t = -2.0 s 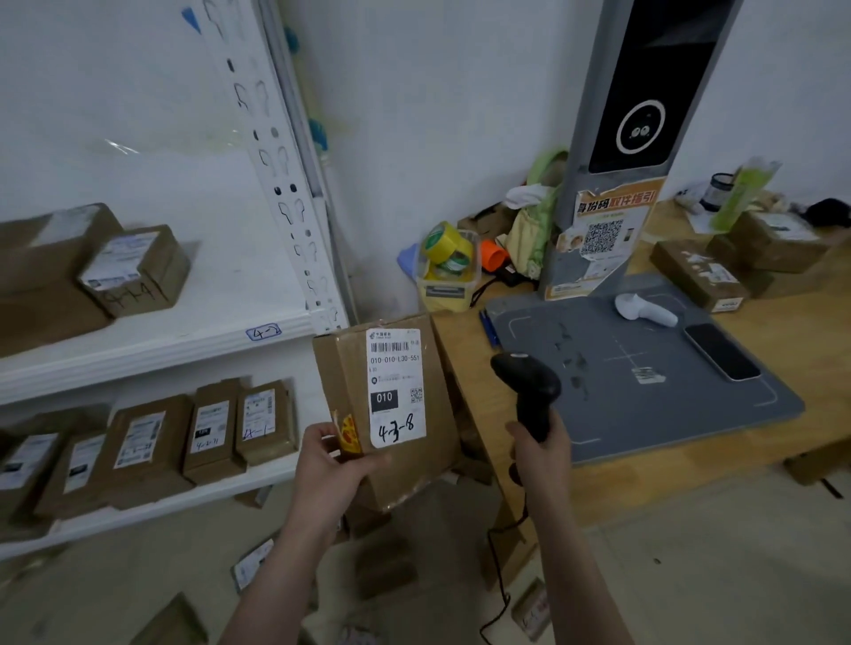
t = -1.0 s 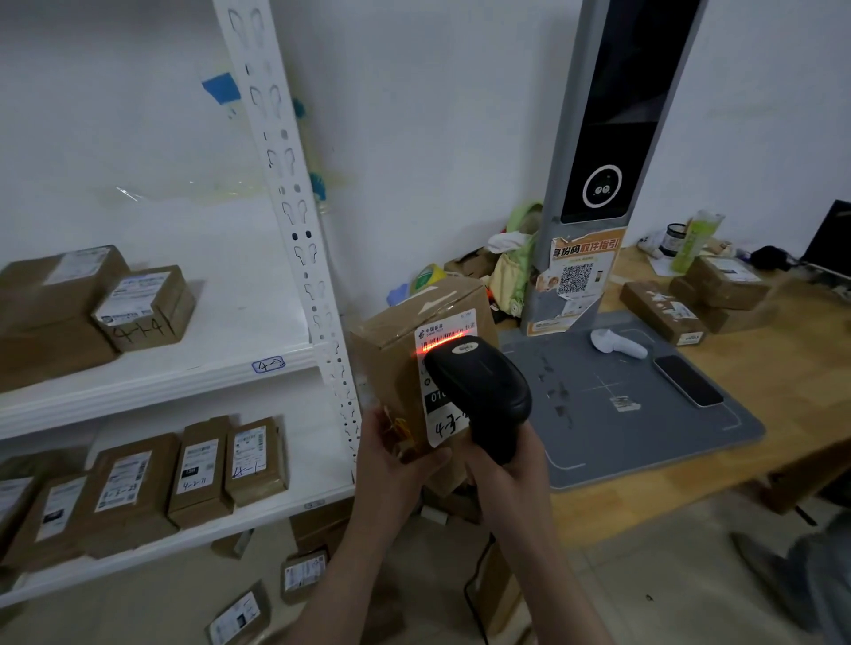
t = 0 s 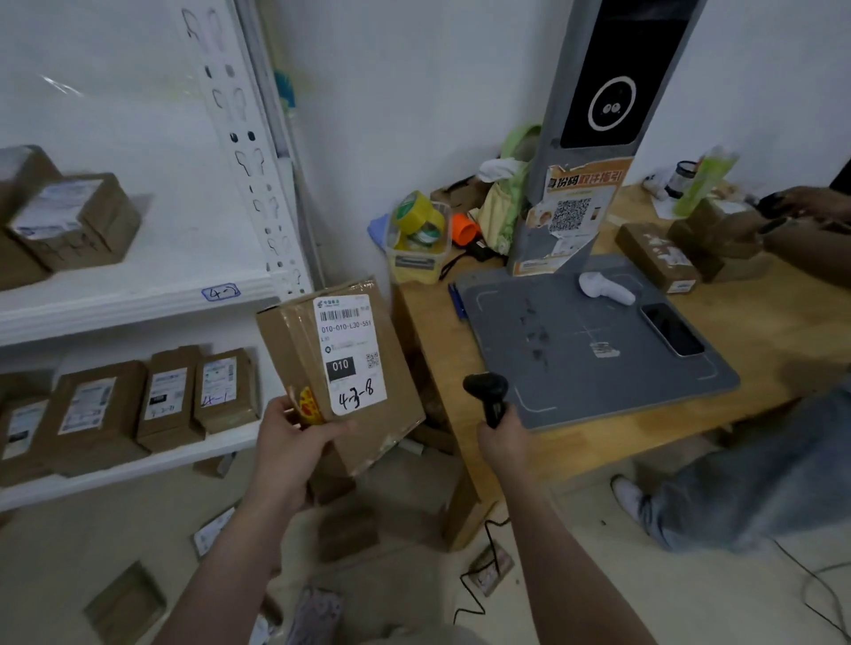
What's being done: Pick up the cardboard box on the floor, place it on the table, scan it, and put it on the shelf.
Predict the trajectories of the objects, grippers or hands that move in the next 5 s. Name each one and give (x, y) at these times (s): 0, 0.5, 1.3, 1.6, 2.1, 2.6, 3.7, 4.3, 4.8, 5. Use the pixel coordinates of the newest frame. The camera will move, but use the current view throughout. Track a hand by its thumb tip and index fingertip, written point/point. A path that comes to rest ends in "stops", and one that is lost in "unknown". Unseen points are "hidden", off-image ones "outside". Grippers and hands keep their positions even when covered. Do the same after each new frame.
cardboard box labeled 4-3-8: (342, 376) (332, 386) (36, 425) outside hidden hidden hidden hidden hidden hidden
black handheld barcode scanner: (489, 396) (489, 411) (490, 432) stops
left hand: (356, 423)/(313, 395) (340, 434)/(309, 408) (53, 488)/(28, 459) outside unknown
right hand: (483, 426)/(495, 406) (487, 438)/(500, 416) (126, 379)/(140, 353) outside unknown

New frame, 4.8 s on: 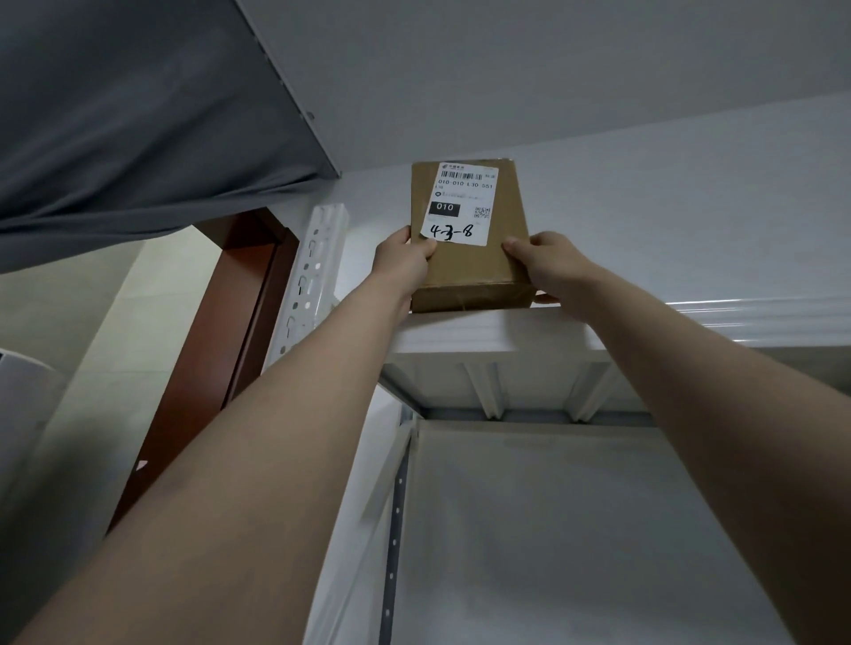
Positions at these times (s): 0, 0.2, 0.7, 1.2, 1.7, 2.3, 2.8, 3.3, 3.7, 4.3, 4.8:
cardboard box labeled 4-3-8: (467, 235) (462, 244) (451, 261) (445, 264) (439, 266) (437, 260) (427, 255) hidden hidden hidden hidden
left hand: (429, 243)/(442, 226) (421, 255)/(432, 240) (404, 294)/(406, 292) (407, 298)/(396, 298) (401, 293)/(394, 295) (405, 296)/(393, 305) (440, 304)/(414, 291) outside/(783, 616) unknown
right hand: (503, 236)/(505, 258) (494, 259)/(496, 274) (496, 297)/(499, 296) (504, 297)/(506, 299) (497, 291)/(497, 299) (495, 281)/(495, 283) (459, 283)/(481, 257) outside unknown

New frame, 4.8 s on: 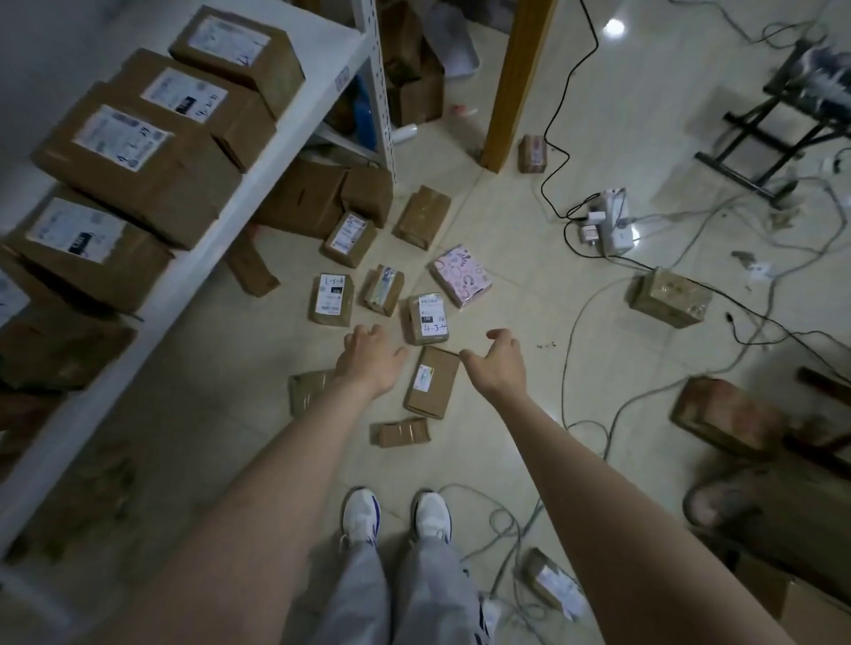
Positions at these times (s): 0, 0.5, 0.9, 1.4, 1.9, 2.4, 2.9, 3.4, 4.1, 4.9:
flat cardboard box with white and yellow label: (432, 382) (432, 382) (433, 379) (431, 374) (444, 281) (398, 240) outside outside outside outside
left hand: (401, 343)/(381, 336) (404, 363)/(394, 359) (390, 374)/(383, 371) (401, 368)/(395, 367) (388, 304)/(386, 314) (124, 175)/(187, 176) outside outside outside outside
right hand: (464, 349)/(489, 336) (425, 375)/(457, 372) (408, 389)/(445, 393) (418, 380)/(436, 390) (407, 304)/(421, 310) (602, 279)/(563, 273) outside outside outside outside

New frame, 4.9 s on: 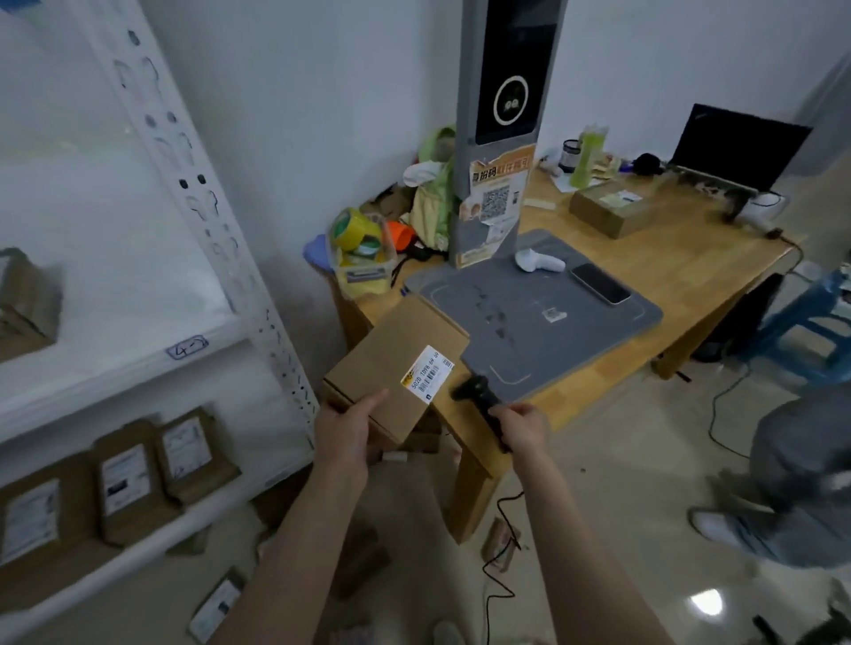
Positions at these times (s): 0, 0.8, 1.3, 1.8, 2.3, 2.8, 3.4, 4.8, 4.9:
flat cardboard box with white and yellow label: (398, 368) (310, 368) (296, 353) (307, 356) (317, 369) (326, 376) (239, 411) hidden hidden
black handheld barcode scanner: (481, 402) (422, 355) (382, 374) (399, 376) (474, 377) (473, 388) (476, 407) hidden hidden
left hand: (388, 385)/(354, 379) (299, 391)/(272, 393) (281, 385)/(251, 380) (290, 388)/(262, 380) (300, 397)/(275, 394) (311, 398)/(288, 399) (217, 445)/(201, 445) unknown
right hand: (492, 405)/(499, 407) (413, 386)/(417, 374) (383, 407)/(385, 390) (398, 411)/(399, 394) (479, 410)/(473, 397) (475, 414)/(484, 402) (378, 379)/(395, 358) unknown

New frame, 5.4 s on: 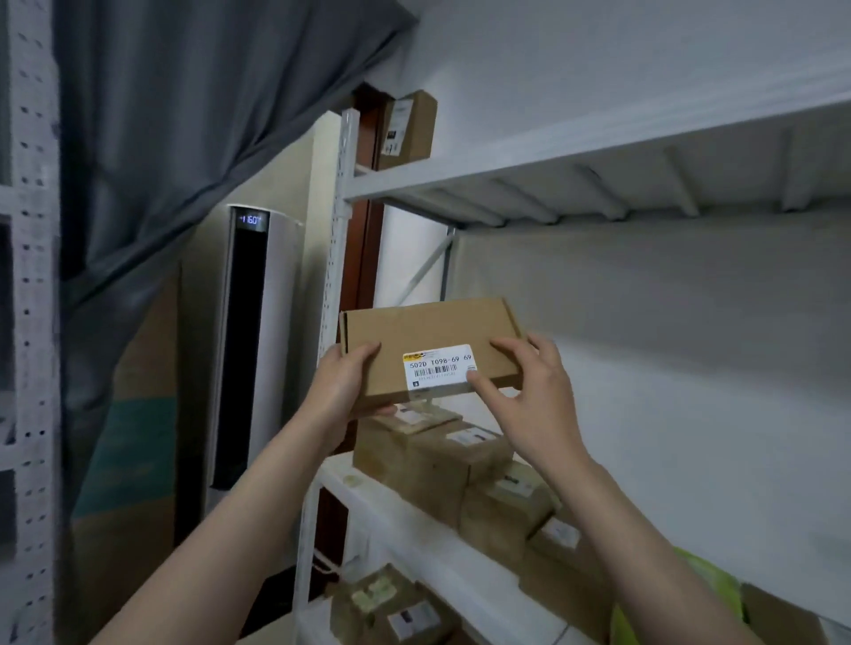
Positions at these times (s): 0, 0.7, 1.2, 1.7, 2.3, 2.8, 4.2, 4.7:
flat cardboard box with white and yellow label: (429, 350) (405, 167) (392, 158) (415, 142) (429, 146) hidden hidden hidden
left hand: (376, 339)/(367, 345) (360, 163)/(354, 152) (370, 153)/(349, 142) (410, 159)/(405, 139) (422, 154)/(421, 135) (430, 152)/(441, 150) (809, 402)/outside unknown
right hand: (471, 371)/(492, 336) (465, 201)/(452, 170) (426, 151)/(421, 133) (436, 142)/(450, 130) (443, 145)/(435, 128) (444, 147)/(440, 142) outside unknown

